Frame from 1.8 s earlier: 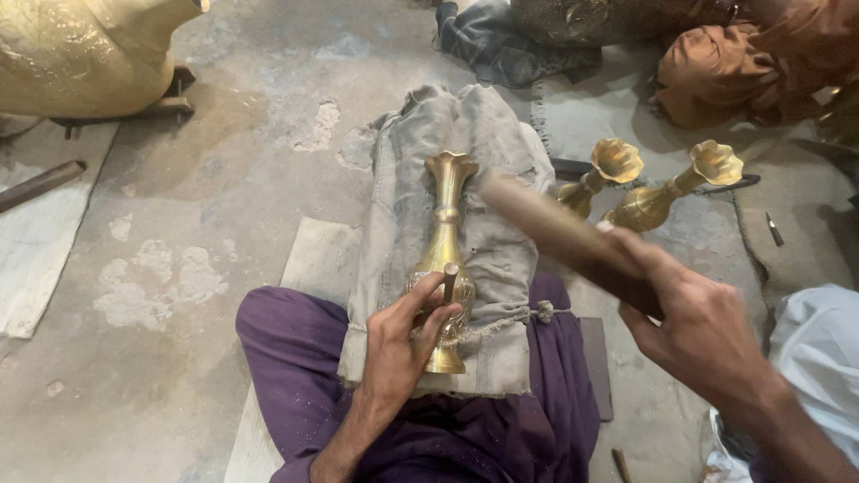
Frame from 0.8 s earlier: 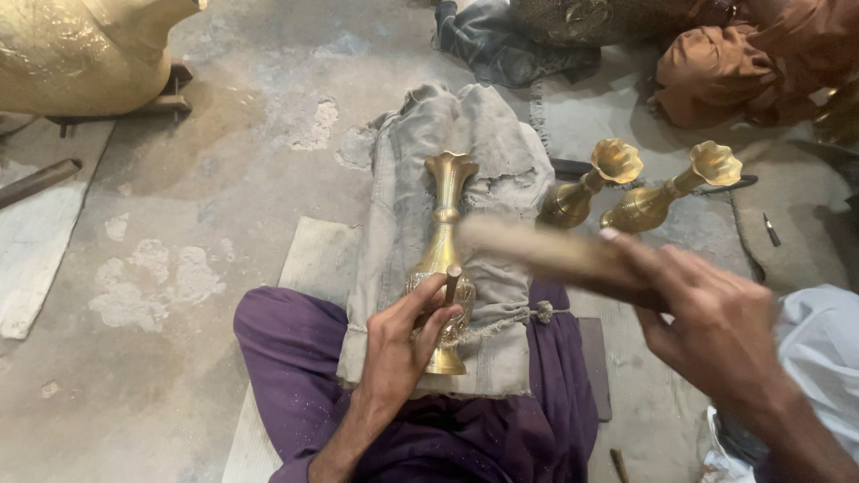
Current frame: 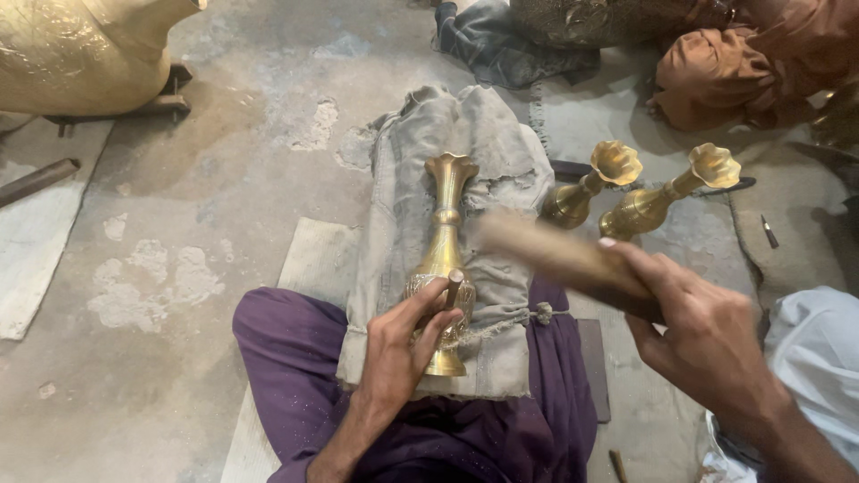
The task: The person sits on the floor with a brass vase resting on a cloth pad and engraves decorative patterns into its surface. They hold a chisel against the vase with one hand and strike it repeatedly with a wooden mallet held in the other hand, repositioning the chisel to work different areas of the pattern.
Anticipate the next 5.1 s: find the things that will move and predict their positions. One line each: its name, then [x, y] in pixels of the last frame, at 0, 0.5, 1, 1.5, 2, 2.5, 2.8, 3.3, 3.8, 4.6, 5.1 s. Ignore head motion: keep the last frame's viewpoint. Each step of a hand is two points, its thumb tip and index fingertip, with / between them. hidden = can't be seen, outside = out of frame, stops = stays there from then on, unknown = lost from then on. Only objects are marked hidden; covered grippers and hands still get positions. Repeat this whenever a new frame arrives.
wooden mallet stick: [597, 271] [612, 287] [615, 287] [603, 256] [597, 282] [604, 261] [597, 286] [593, 286] [595, 272] [616, 293] [610, 292]
metal chisel: [452, 288] [452, 290] [452, 291] [454, 285] [454, 292] [453, 289] [452, 295] [451, 296] [457, 292] [459, 302] [464, 302]
left hand: [452, 315]/[444, 276] [452, 314]/[447, 274] [451, 313]/[445, 274] [453, 311]/[447, 272] [452, 315]/[450, 277] [452, 315]/[446, 275] [451, 315]/[449, 279] [451, 317]/[447, 279] [455, 318]/[451, 280] [456, 321]/[458, 284] [458, 324]/[462, 288]
right hand: [631, 304]/[602, 248] [625, 298]/[598, 249] [644, 296]/[595, 247] [633, 295]/[616, 231] [627, 304]/[608, 242] [622, 299]/[611, 239] [630, 303]/[612, 245] [626, 302]/[604, 244] [627, 301]/[613, 240] [639, 301]/[607, 263] [631, 304]/[607, 259]

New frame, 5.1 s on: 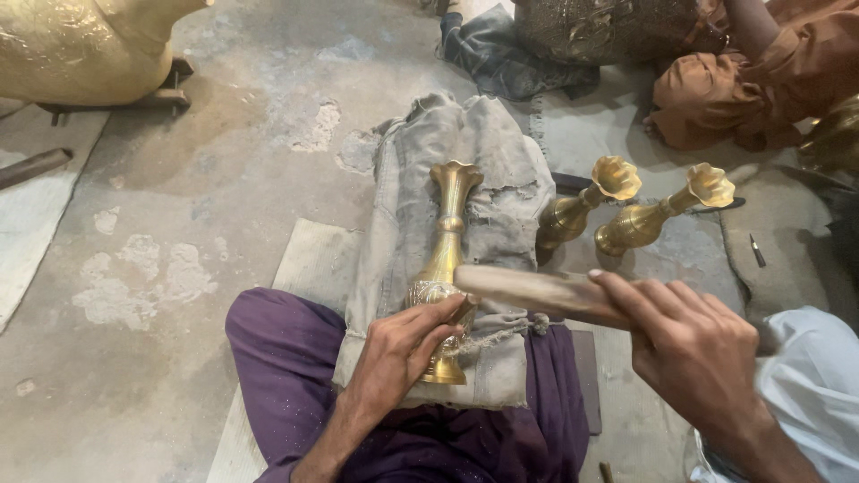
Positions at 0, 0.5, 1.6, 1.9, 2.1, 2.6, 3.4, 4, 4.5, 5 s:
wooden mallet stick: [607, 305] [589, 306] [428, 379] [455, 364] [623, 338] [577, 295] [589, 312] [588, 320] [597, 322] [585, 324]
metal chisel: [462, 310] [463, 313] [391, 293] [397, 291] [416, 274] [468, 292] [470, 300] [471, 301] stops
left hand: [455, 332]/[460, 295] [456, 335]/[469, 299] [411, 307]/[379, 277] [415, 308]/[390, 270] [426, 298]/[419, 256] [456, 316]/[475, 278] [457, 318]/[481, 280] [458, 318]/[484, 280] stops
right hand: [626, 317]/[605, 272] [624, 323]/[606, 277] [469, 402]/[458, 359] [475, 393]/[475, 359] [536, 363]/[560, 344] [553, 352]/[572, 310] [610, 340]/[596, 289] [608, 344]/[594, 292] [603, 350]/[609, 287] [605, 350]/[599, 298]

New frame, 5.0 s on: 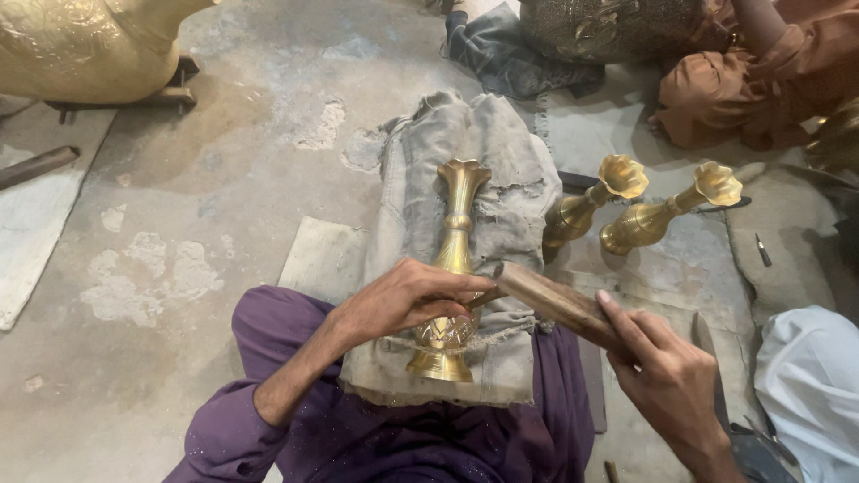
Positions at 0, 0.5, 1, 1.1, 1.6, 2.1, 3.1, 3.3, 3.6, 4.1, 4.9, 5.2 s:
wooden mallet stick: [591, 322] [612, 299] [588, 310] [594, 304] [598, 303] [603, 304] [640, 295] [617, 293] [652, 284] [636, 294] [641, 293] [595, 306]
right hand: [611, 349]/[605, 296] [611, 333]/[635, 272] [609, 337]/[594, 288] [615, 325]/[612, 275] [619, 328]/[615, 278] [616, 322]/[609, 278] [626, 327]/[645, 271] [628, 324]/[641, 269] [624, 323]/[661, 267] [622, 320]/[645, 261] [621, 327]/[648, 265] [628, 329]/[603, 286]

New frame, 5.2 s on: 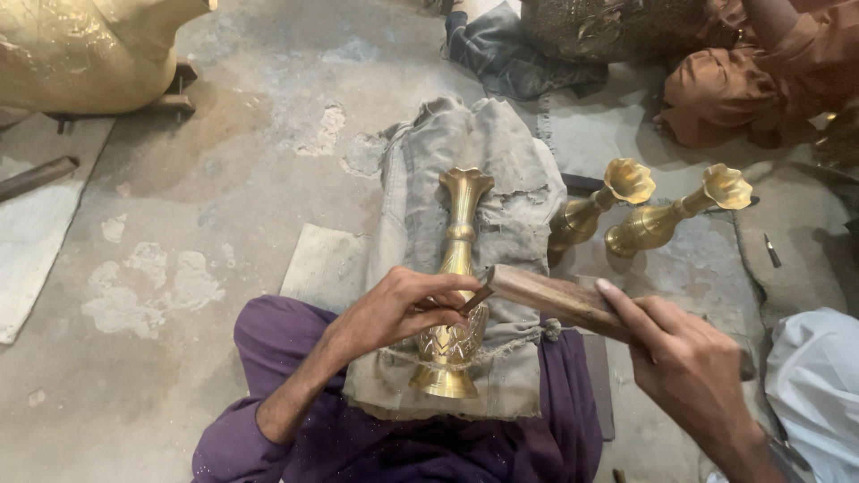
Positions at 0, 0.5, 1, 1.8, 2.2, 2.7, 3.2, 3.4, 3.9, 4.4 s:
wooden mallet stick: [601, 313] [606, 312] [603, 312] [615, 313] [603, 319] [610, 329] [698, 360] [667, 381] [658, 377] [631, 360]
left hand: [461, 322]/[484, 282] [459, 323]/[481, 282] [459, 322]/[481, 283] [461, 322]/[484, 283] [462, 321]/[487, 285] [461, 319]/[485, 284] [335, 305]/[329, 304] [297, 355]/[292, 350] [349, 406]/[357, 391] [382, 389]/[400, 368]
right hand: [636, 336]/[610, 292] [634, 331]/[609, 282] [634, 327]/[613, 287] [625, 335]/[629, 282] [631, 340]/[620, 288] [619, 361]/[619, 304] [602, 384]/[632, 352] [545, 376]/[576, 366] [536, 370]/[565, 360] [507, 366]/[521, 361]

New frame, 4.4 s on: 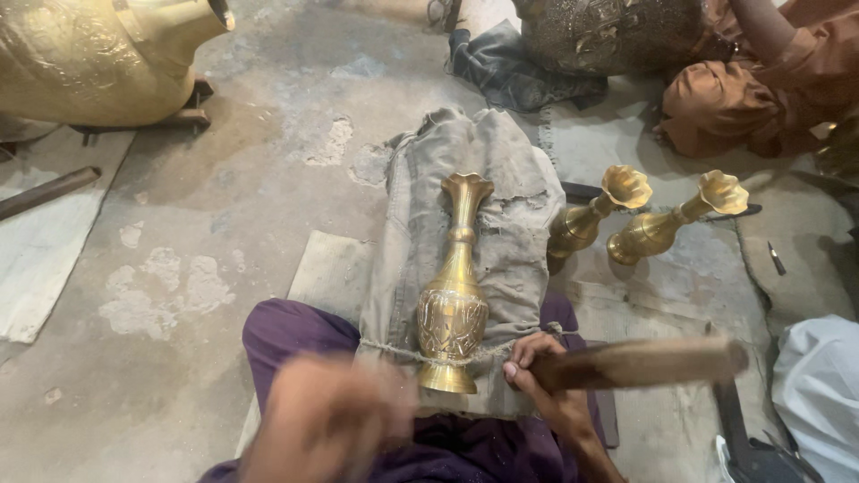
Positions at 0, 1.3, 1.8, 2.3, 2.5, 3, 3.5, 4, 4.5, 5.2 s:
wooden mallet stick: [634, 365] [574, 313] [597, 311] [599, 319] [623, 312] [613, 319] [593, 319] [594, 322] [598, 320] [586, 317]
left hand: [385, 388]/[403, 369] [480, 321]/[504, 288] [479, 324]/[508, 289] [480, 325]/[507, 292] [480, 326]/[508, 291] stops
right hand: [510, 371]/[524, 366] [548, 366]/[563, 355] [576, 349]/[592, 338] [589, 352]/[601, 329] [602, 337]/[620, 327] [597, 340]/[612, 327] [603, 346]/[619, 324] [606, 347]/[620, 323] [604, 345]/[619, 322] [601, 347]/[611, 319]

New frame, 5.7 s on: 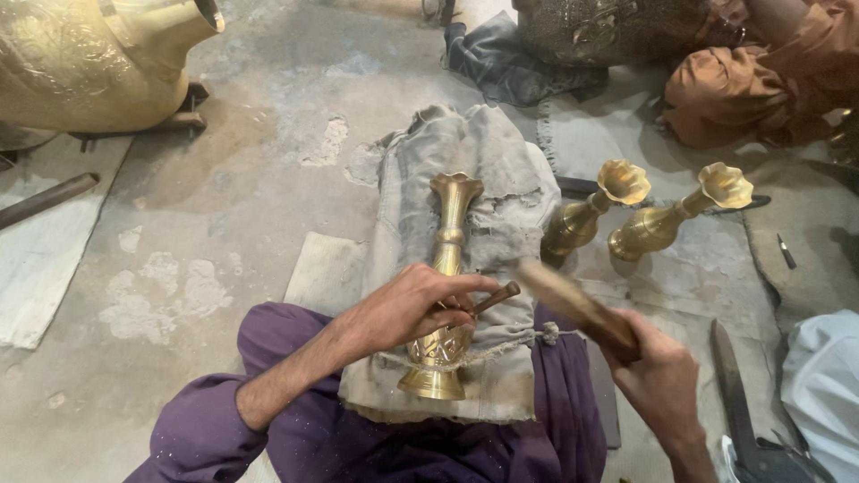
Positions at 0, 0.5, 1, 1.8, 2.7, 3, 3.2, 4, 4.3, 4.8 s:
wooden mallet stick: [587, 315] [589, 313] [587, 314] [601, 311] [608, 311] [584, 317] [612, 306] [586, 311] [600, 308] [610, 305]
right hand: [600, 344]/[610, 318] [604, 342]/[616, 314] [607, 343]/[616, 313] [615, 336]/[628, 306] [602, 340]/[614, 320] [610, 338]/[618, 312] [604, 338]/[615, 318] [614, 336]/[624, 306] [616, 332]/[627, 300] [616, 327]/[630, 297]

